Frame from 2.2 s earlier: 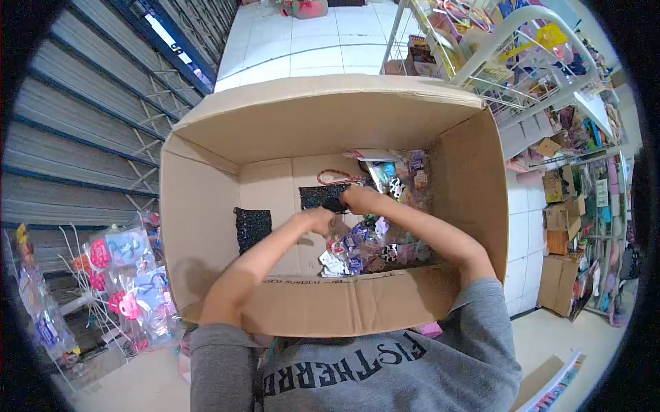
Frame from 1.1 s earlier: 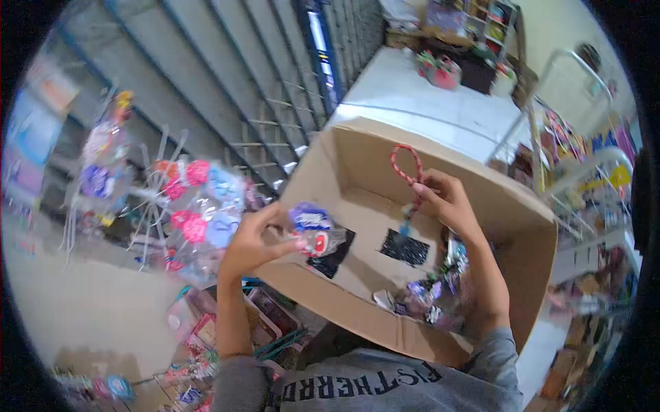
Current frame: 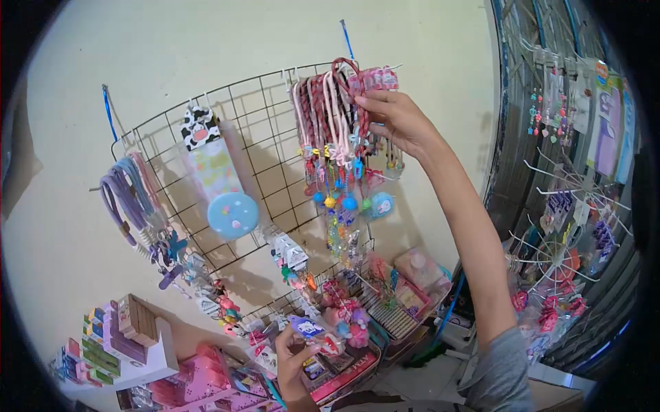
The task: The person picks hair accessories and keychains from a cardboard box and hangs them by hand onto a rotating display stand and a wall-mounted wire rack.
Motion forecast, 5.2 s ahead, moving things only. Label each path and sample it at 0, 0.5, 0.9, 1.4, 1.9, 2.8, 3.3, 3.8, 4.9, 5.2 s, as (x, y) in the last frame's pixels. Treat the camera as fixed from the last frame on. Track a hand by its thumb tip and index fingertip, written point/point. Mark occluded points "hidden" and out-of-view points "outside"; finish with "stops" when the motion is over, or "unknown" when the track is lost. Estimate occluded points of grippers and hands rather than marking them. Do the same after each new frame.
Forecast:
purple-card packet with red charm: (316, 335) (364, 313) (400, 339) (382, 304) (381, 291) (362, 272) hidden hidden hidden hidden
small purple Night Sky packet: hidden hidden hidden hidden hidden hidden hidden hidden (568, 370) (504, 296)
left hand: (318, 346)/(309, 325) (363, 327)/(354, 319) (397, 350)/(387, 344) (371, 313)/(366, 306) (381, 296)/(373, 287) (415, 319)/(402, 307) unknown
right hand: (359, 98)/(353, 100) (422, 253)/(423, 236) (401, 335)/(399, 330) (385, 297)/(382, 297) (385, 291)/(379, 291) (392, 288)/(403, 299) unknown

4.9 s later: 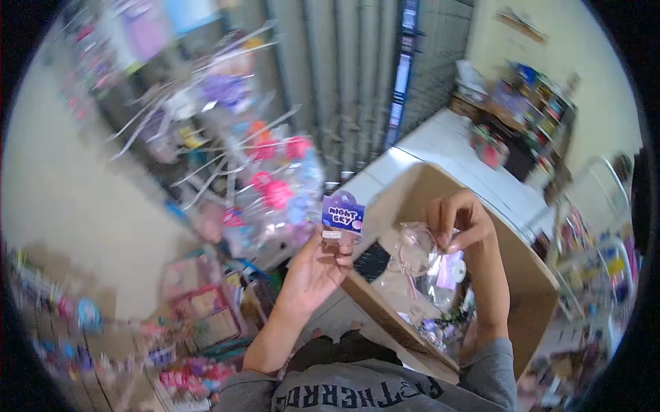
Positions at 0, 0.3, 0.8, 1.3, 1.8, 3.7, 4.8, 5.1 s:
small purple Night Sky packet: (341, 218) (173, 281) (140, 335) (168, 233) (178, 230) (162, 141) hidden hidden
Night Sky packet with thin pink hair ties: (429, 263) (260, 293) (138, 286) (232, 180) (248, 98) hidden hidden hidden
left hand: (317, 229)/(336, 229) (170, 300)/(183, 289) (144, 348)/(146, 339) (159, 245)/(170, 244) (165, 239)/(179, 230) (191, 142)/(182, 123) (430, 301)/(429, 301) (434, 338)/(427, 326)
right hand: (453, 253)/(449, 242) (273, 242)/(259, 257) (140, 276)/(141, 269) (240, 169)/(245, 169) (255, 80)/(256, 88) (376, 175)/(377, 166) (437, 334)/(432, 321) (480, 315)/(477, 310)

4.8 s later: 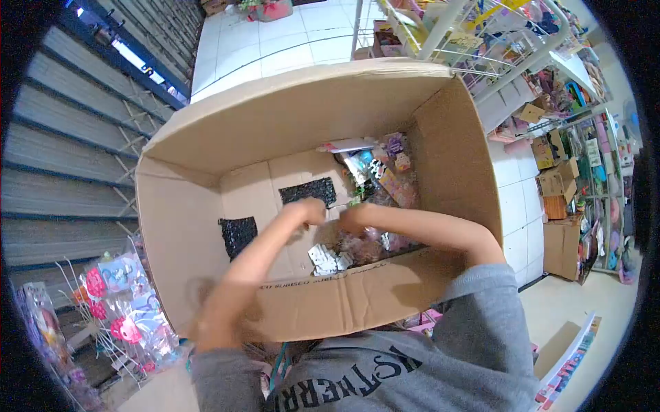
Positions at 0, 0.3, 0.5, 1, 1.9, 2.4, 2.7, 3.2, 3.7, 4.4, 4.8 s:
polka-dot packet with pale hair ties: hidden (369, 204) (363, 190) (366, 175) (123, 403) hidden hidden hidden hidden outside outside
purple-card packet with pink hair accessory: hidden hidden hidden (335, 231) outside outside outside outside outside outside outside
polka-dot packet with colorful beads: hidden hidden hidden (324, 206) (210, 398) outside outside outside outside outside outside
white rotating display stand: (82, 335) (82, 335) (82, 335) (82, 335) (82, 335) (82, 335) (72, 334) (69, 333) (69, 341) stops
left hand: (317, 221)/(319, 217) (364, 241)/(346, 233) (349, 227)/(340, 220) (329, 231)/(329, 213) outside/(147, 410) outside outside outside outside outside outside
right hand: (361, 237)/(344, 229) (378, 192)/(371, 185) (369, 178)/(363, 171) (383, 160)/(365, 137) (113, 404)/(108, 398) unknown

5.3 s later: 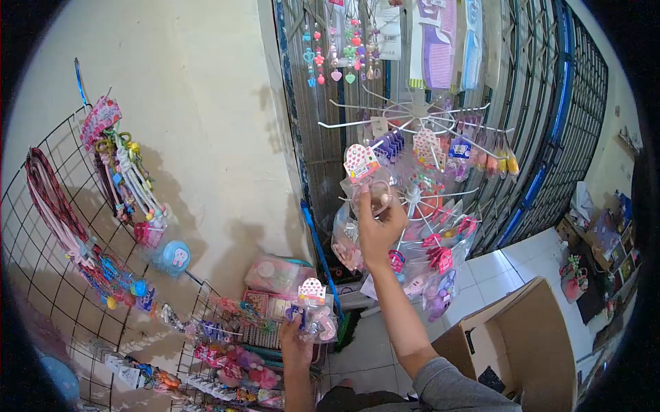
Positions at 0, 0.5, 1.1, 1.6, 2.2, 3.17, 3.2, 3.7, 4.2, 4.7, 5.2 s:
purple-card packet with pink hair accessory: (310, 321) (313, 326) (357, 324) (508, 230) (504, 186) (462, 169) (462, 169) (462, 169) (462, 169) hidden hidden
polka-dot packet with colorful beads: (311, 296) (312, 296) (358, 296) (395, 291) (391, 288) (377, 295) (379, 296) (488, 280) (513, 306) (512, 311) (500, 308)
left hand: (295, 317)/(298, 311) (297, 322)/(297, 308) (346, 324)/(338, 312) (383, 313)/(384, 309) (376, 309)/(378, 303) (345, 323)/(363, 317) (345, 323)/(364, 317) (410, 263)/(401, 249) (348, 143)/(349, 133) (513, 228)/(497, 179) (349, 180)/(329, 161)
right hand: (366, 192)/(374, 197) (360, 194)/(371, 198) (367, 327)/(384, 300) (508, 234)/(510, 237) (505, 188)/(507, 184) (423, 289)/(427, 264) (406, 302)/(410, 275) (487, 288)/(487, 286) (513, 313)/(513, 309) (515, 316)/(515, 314) (504, 314)/(504, 309)

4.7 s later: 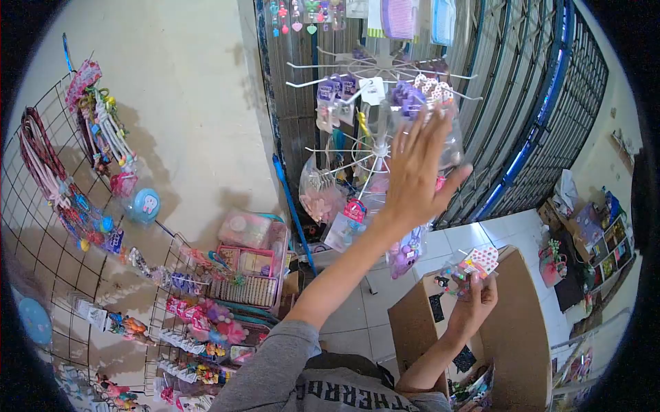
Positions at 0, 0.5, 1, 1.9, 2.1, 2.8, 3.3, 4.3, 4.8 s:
polka-dot packet with colorful beads: (472, 268) (459, 263) (461, 262) (452, 254) (448, 252) (441, 193) (451, 196) (427, 189) (417, 185)
left hand: (466, 169)/(444, 115) (292, 115)/(279, 101) (328, 107)/(309, 88) (387, 133)/(367, 104) (404, 154)/(394, 119) (336, 101)/(336, 86) (297, 89)/(296, 87) (269, 94)/(284, 83) (273, 103)/(265, 83)
right hand: (476, 274)/(476, 272) (463, 270)/(464, 265) (465, 271)/(465, 262) (455, 264)/(456, 255) (450, 262)/(451, 254) (447, 200)/(444, 192) (458, 205)/(456, 199) (432, 200)/(431, 195) (424, 196)/(423, 189)

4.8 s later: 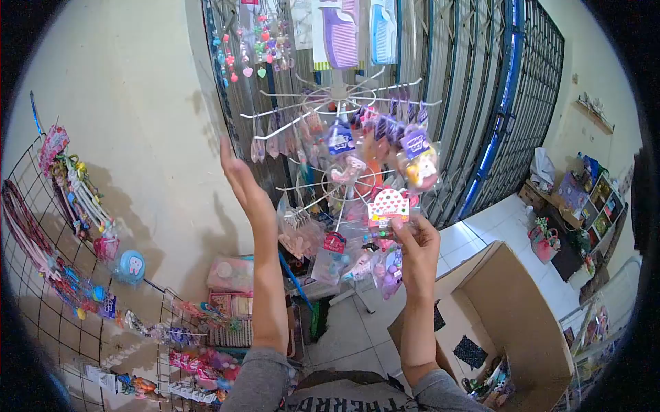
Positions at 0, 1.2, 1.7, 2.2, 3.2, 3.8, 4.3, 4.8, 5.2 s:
polka-dot packet with colorful beads: (387, 214) (332, 151) hidden hidden hidden hidden (334, 143) stops
lilac-card packet with blue bracelet: hidden hidden hidden hidden (530, 356) (524, 275) (420, 222) (271, 176) (255, 159)
green bead charm keychain: hidden hidden hidden hidden (482, 371) (471, 285) (319, 298) (246, 221) (234, 194)
left hand: (233, 161)/(224, 138) (235, 145)/(254, 127) (407, 280)/(391, 228) (457, 370)/(457, 370) (489, 371)/(495, 366) (478, 271)/(481, 265) (314, 265)/(314, 248) (233, 188)/(231, 167) (228, 169)/(231, 146)
right hand: (395, 224)/(394, 217) (341, 155)/(346, 164) (511, 266)/(513, 264) (471, 393)/(471, 388) (534, 361)/(536, 359) (531, 275)/(529, 271) (426, 216)/(424, 210) (273, 160)/(285, 160) (262, 150)/(270, 147)

